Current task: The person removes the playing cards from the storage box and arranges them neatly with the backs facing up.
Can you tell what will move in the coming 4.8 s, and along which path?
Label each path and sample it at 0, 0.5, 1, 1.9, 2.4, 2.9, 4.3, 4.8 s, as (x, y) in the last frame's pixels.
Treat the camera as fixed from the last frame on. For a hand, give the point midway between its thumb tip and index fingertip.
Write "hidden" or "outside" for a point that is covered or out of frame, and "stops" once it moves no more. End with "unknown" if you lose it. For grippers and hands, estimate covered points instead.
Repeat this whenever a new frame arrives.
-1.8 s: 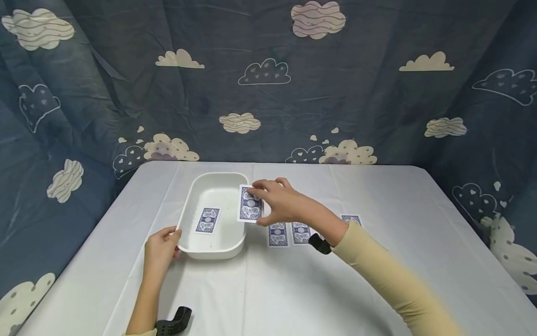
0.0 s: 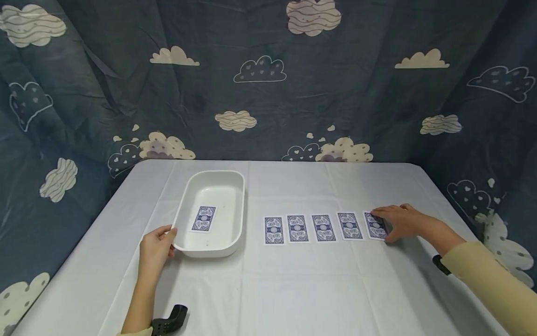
right hand: (383, 227) (382, 227) (337, 210) (223, 208) (210, 215) (211, 219) (214, 224) (208, 233)

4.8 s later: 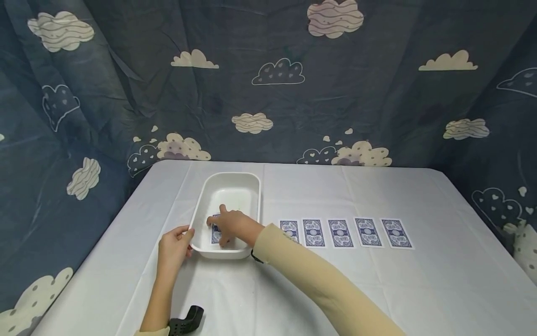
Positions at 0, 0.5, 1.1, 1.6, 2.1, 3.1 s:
blue-backed playing card: (221, 230) (226, 218) (350, 199) (419, 230) (425, 234) hidden
right hand: (223, 235) (231, 224) (352, 201) (423, 233) (431, 238) unknown

